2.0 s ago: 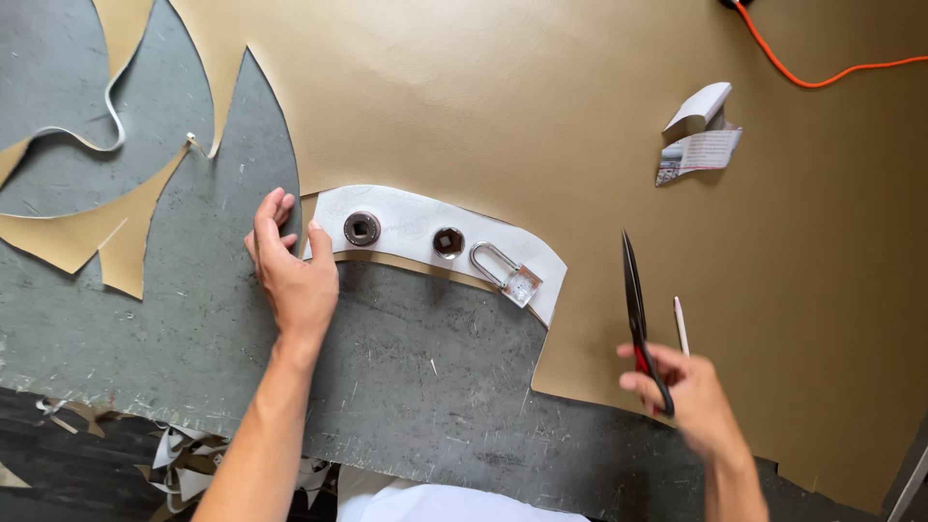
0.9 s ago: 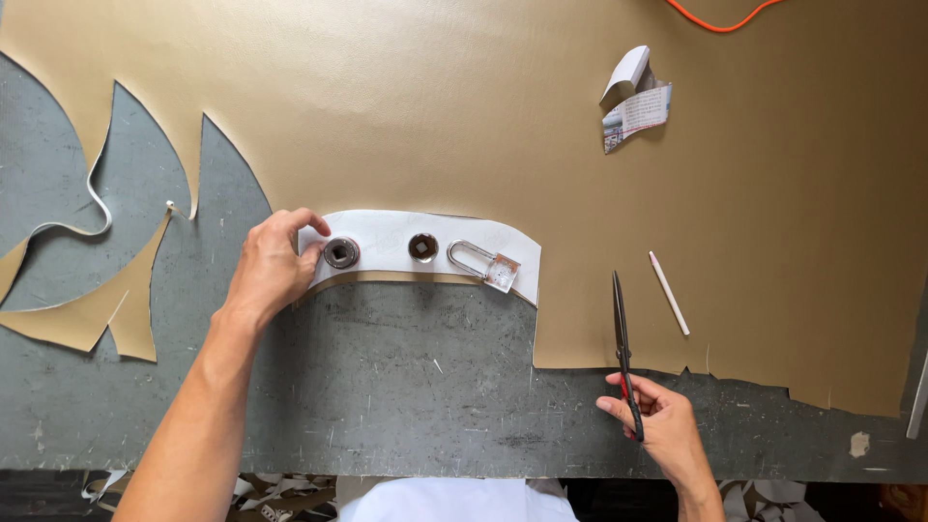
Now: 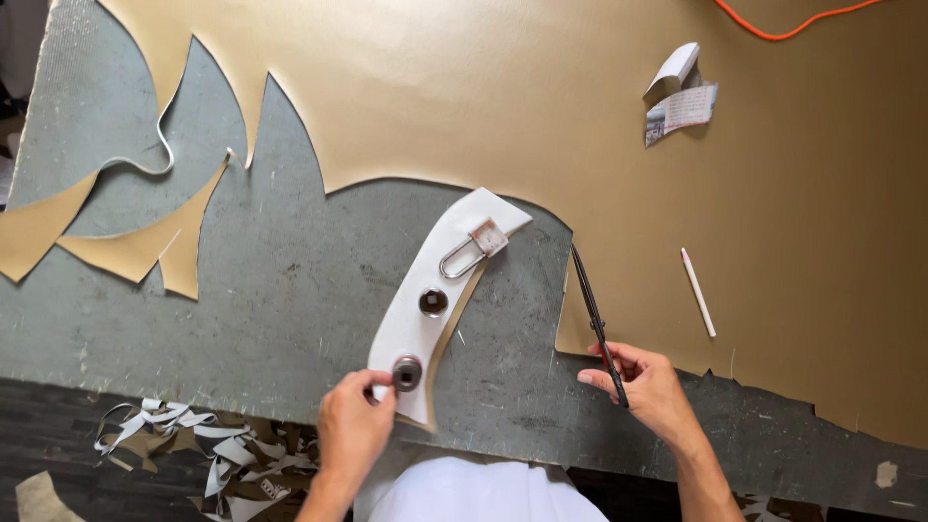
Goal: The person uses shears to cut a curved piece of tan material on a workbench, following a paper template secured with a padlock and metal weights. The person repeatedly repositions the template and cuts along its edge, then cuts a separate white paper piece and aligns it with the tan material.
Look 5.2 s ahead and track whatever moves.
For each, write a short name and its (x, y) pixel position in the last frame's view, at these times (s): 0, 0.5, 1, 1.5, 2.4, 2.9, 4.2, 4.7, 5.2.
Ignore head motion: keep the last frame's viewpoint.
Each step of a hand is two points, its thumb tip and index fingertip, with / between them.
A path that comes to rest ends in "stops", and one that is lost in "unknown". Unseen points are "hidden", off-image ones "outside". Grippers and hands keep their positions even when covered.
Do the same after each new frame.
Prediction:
black shears with red grip: (599, 328) (594, 357) (589, 400) (565, 421) (559, 445) (565, 450) (433, 516) (438, 472) (439, 467)
white curved template on tan cutout: (423, 294) (441, 306) (463, 317) (471, 316) (468, 322) (483, 317) stops
metal padlock: (478, 246) (458, 246) (476, 260) (484, 256) (470, 264) (476, 270) (461, 271) stops
dark metal socket: (406, 373) (468, 386) (492, 401) (511, 395) (511, 392) (513, 392) (513, 392) hidden hidden
shiny chrome socket: (432, 302) (453, 318) (475, 332) (493, 328) (485, 331) (493, 341) stops
left hand: (394, 388)/(387, 382) (459, 419)/(457, 404) (443, 254)/(422, 221) (437, 237)/(435, 193) (452, 264)/(471, 225) (482, 278)/(493, 234) (490, 430)/(527, 405) (491, 406)/(533, 400) (493, 406)/(532, 397)
right hand: (583, 377)/(588, 357) (580, 405)/(587, 388) (565, 440)/(573, 422) (535, 461)/(547, 444) (530, 476)/(541, 461) (530, 484)/(541, 468) outside (384, 494)/(394, 488) (386, 478)/(396, 480)

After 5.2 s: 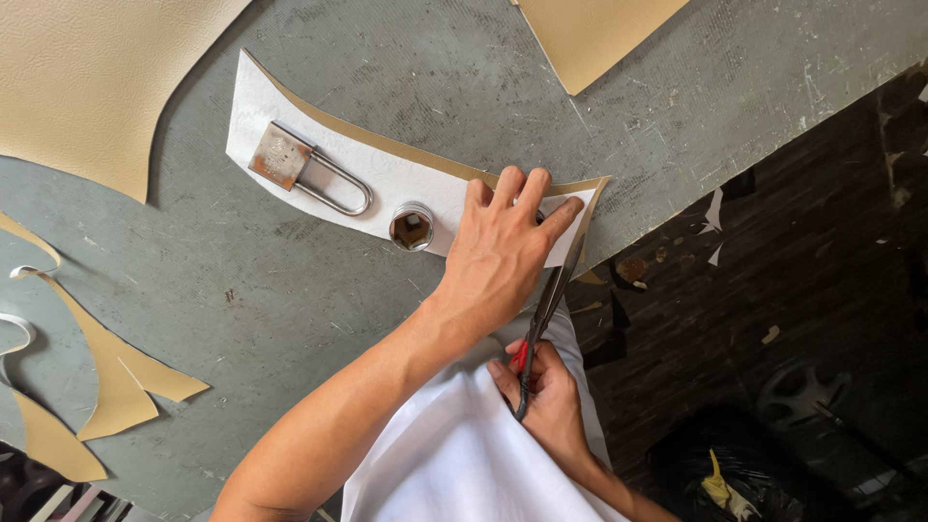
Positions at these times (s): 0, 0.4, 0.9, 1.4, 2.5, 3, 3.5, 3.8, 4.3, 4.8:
black shears with red grip: (541, 319) (538, 318) (538, 316) (539, 314) (541, 304) (544, 306) (613, 288) (688, 237) (740, 201) (765, 190)
left hand: (533, 244)/(576, 195) (530, 244)/(572, 196) (528, 243)/(573, 195) (527, 242)/(572, 193) (530, 246)/(570, 208) (527, 255)/(566, 217) (540, 240)/(585, 188) (558, 239)/(599, 166) (575, 250)/(541, 202) (595, 236)/(562, 213)
right hand: (491, 369)/(507, 357) (488, 363)/(508, 357) (485, 365)/(505, 363) (484, 364)/(504, 363) (487, 346)/(506, 345) (490, 350)/(508, 349) (595, 348)/(599, 337) (709, 318)/(706, 294) (807, 267)/(779, 239) (842, 253)/(813, 216)

